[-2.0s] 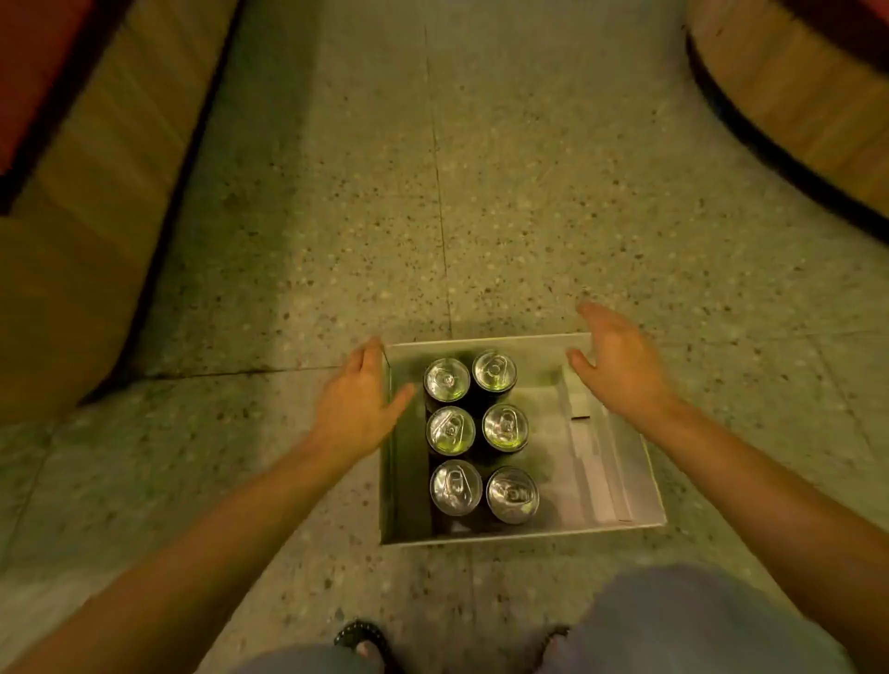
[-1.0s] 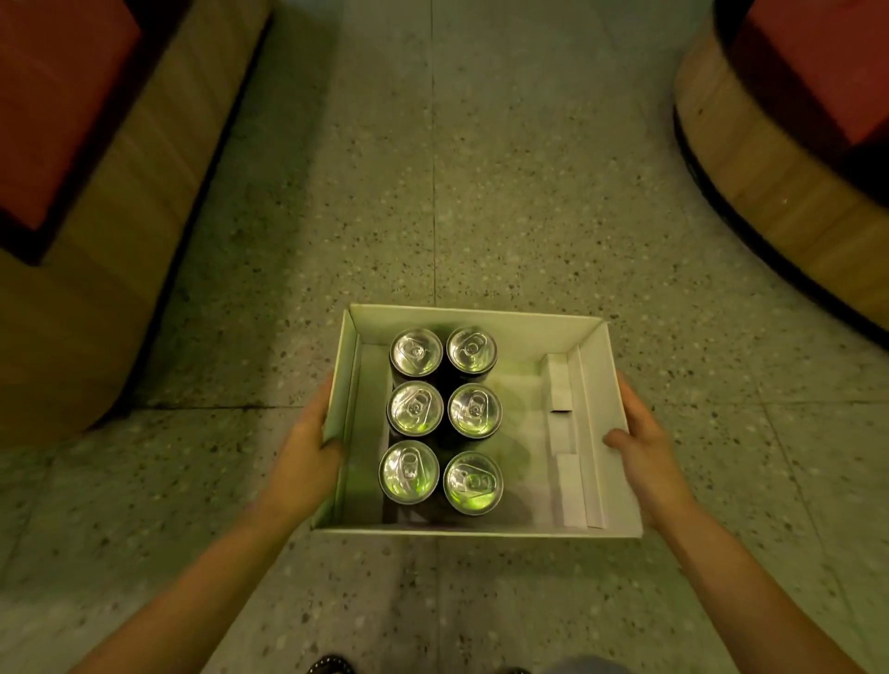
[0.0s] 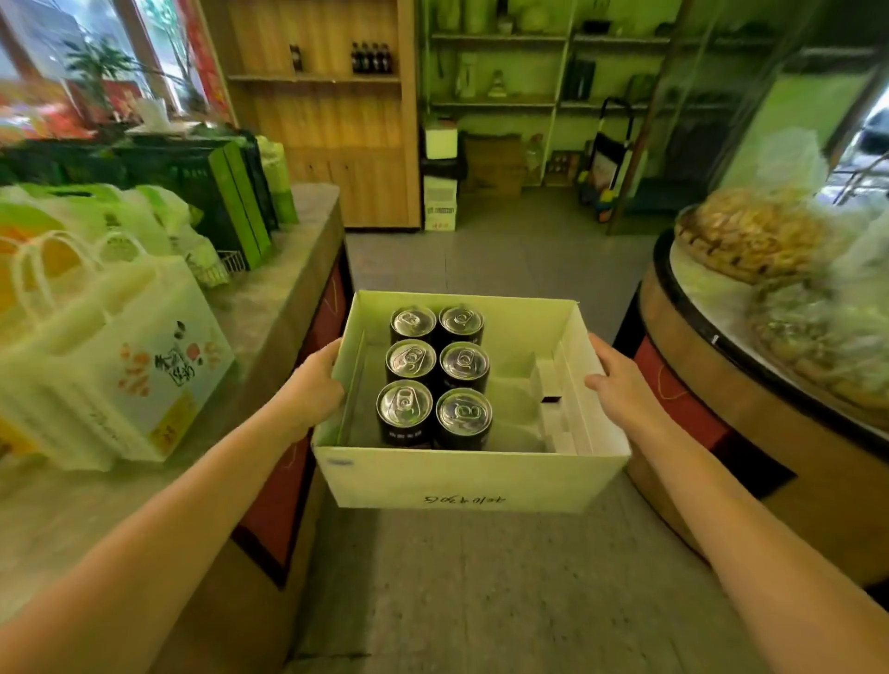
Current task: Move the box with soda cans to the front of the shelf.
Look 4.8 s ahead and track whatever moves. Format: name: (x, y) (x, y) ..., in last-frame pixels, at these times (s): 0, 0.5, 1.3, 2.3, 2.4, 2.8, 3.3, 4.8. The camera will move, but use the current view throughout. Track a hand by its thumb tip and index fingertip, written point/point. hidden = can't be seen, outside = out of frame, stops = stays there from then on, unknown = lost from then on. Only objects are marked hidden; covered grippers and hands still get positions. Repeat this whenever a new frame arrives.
white cardboard box: (468, 396) (480, 249) (436, 137) (354, 99) (343, 96) (312, 93) (292, 106) (309, 243)
left hand: (348, 391)/(368, 339) (402, 238)/(407, 213) (387, 127)/(388, 115) (319, 97)/(315, 90) (310, 95)/(306, 88) (283, 95)/(278, 87) (262, 109)/(260, 101) (287, 242)/(289, 235)
right hand: (587, 374)/(575, 323) (556, 218)/(545, 191) (479, 122)/(475, 107) (378, 85)/(373, 76) (367, 83)/(362, 75) (334, 81)/(330, 74) (313, 98)/(313, 90) (325, 238)/(328, 233)

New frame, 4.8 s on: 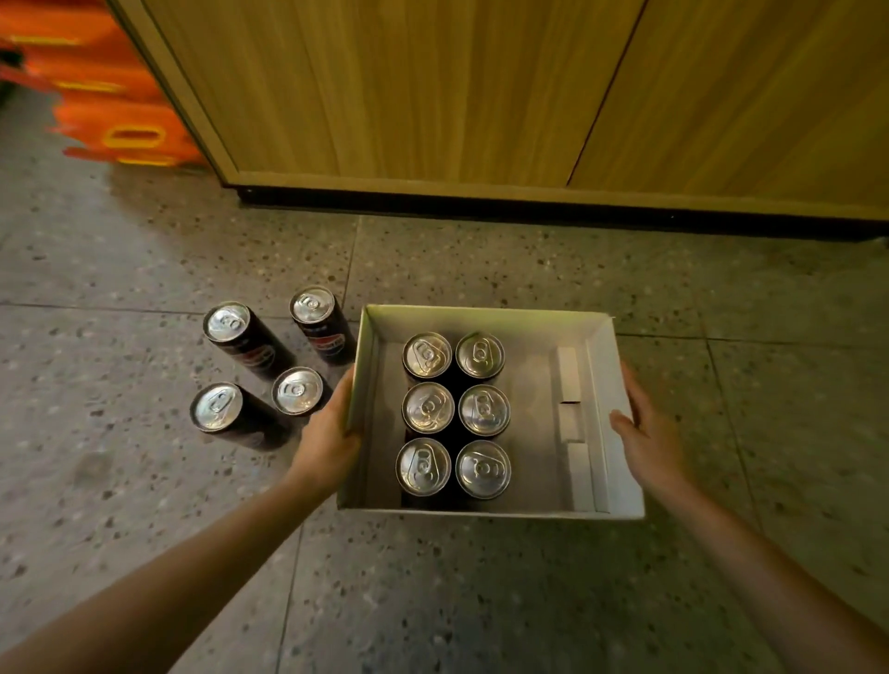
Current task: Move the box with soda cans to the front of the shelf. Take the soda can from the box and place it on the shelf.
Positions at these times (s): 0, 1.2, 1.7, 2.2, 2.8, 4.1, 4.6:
white cardboard box: (490, 413) (498, 359) stops
black Pepsi can: (428, 359) (428, 359) (443, 304) (448, 251) hidden hidden hidden
black Pepsi can: (479, 359) (479, 359) (489, 302) (511, 246) hidden hidden hidden
left hand: (360, 428)/(362, 357) (442, 323)/(413, 263) (464, 317)/(435, 285) (481, 257)/(448, 217) unknown
right hand: (608, 405)/(616, 358) (557, 312)/(578, 272) (468, 328)/(483, 286) (479, 248)/(507, 222) unknown

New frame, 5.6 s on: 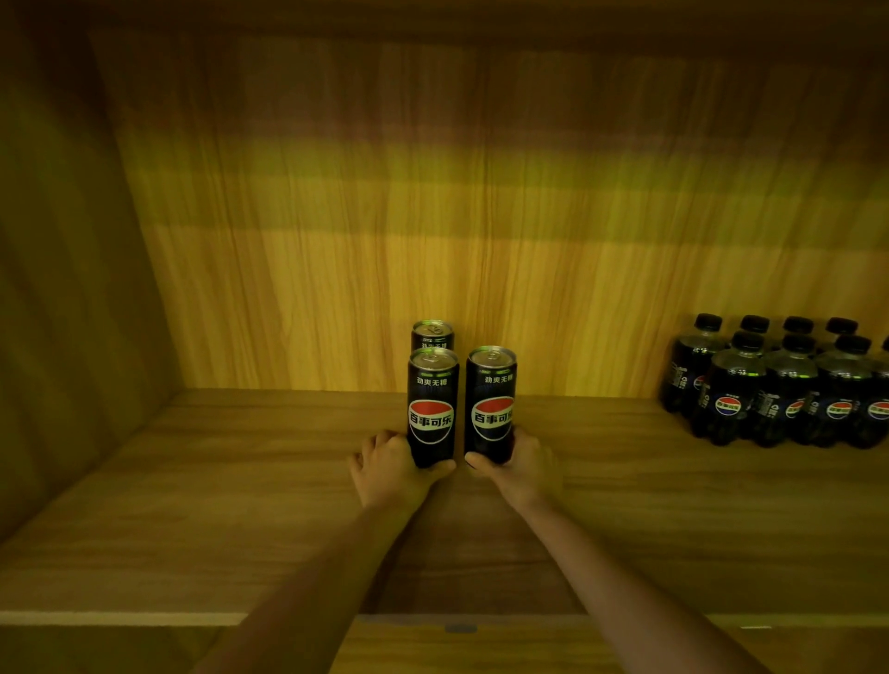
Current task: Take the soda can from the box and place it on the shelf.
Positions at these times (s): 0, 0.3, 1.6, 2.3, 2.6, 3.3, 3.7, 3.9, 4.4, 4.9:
black Pepsi can: (432, 407) (434, 399) (436, 361) stops
black Pepsi can: (490, 404) (488, 396) (484, 361) stops
left hand: (451, 458)/(409, 432) (454, 447)/(409, 424) outside/(381, 497) outside outside outside outside outside outside outside
right hand: (460, 454)/(490, 432) (459, 439)/(494, 424) (436, 664)/(488, 484) outside outside outside outside outside outside outside

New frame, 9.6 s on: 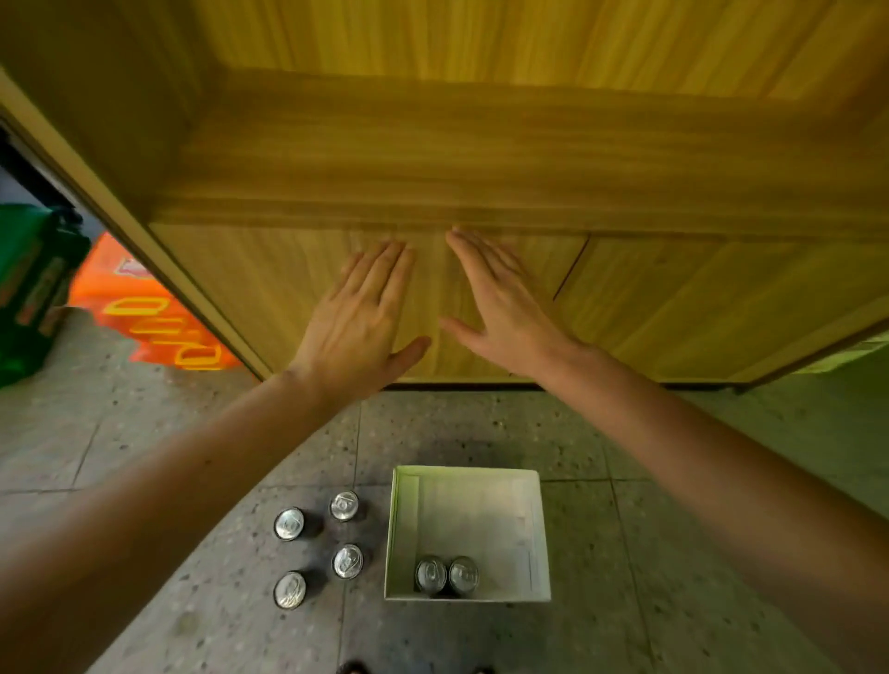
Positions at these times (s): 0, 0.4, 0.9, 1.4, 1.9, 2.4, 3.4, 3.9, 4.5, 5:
black Pepsi can: (431, 575) (431, 575) (431, 575) (432, 550) (435, 533) (497, 138) hidden hidden hidden hidden
black Pepsi can: (463, 575) (463, 575) (463, 575) (460, 542) (467, 528) (622, 198) hidden hidden hidden hidden
left hand: (429, 339)/(406, 250) (439, 539)/(438, 492) (449, 593)/(446, 529) (454, 543)/(442, 514) (453, 514)/(448, 489) (582, 117)/(553, 41) unknown
right hand: (435, 320)/(452, 231) (443, 495)/(445, 448) (440, 594)/(441, 533) (447, 532)/(454, 508) (456, 497)/(464, 484) (566, 91)/(623, 58) unknown

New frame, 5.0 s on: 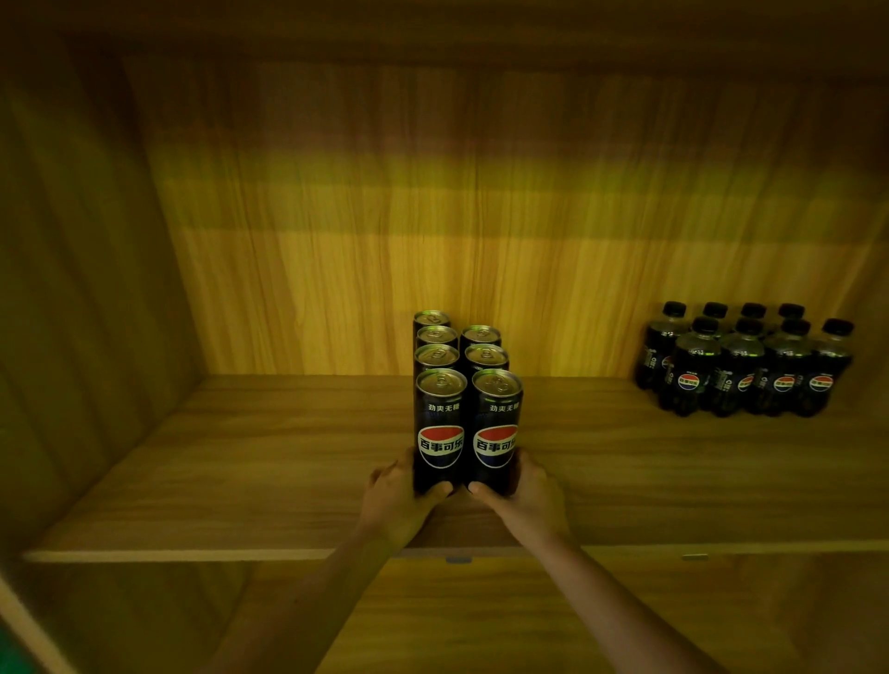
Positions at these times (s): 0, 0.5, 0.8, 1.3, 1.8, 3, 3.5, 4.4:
left hand: (448, 478)/(425, 443) (447, 473)/(415, 432) (447, 477)/(394, 434) (304, 569)/(255, 475) outside/(68, 646) outside outside outside
right hand: (462, 484)/(493, 452) (464, 479)/(495, 451) (468, 478)/(508, 438) (348, 540)/(370, 456) outside/(233, 615) outside outside outside

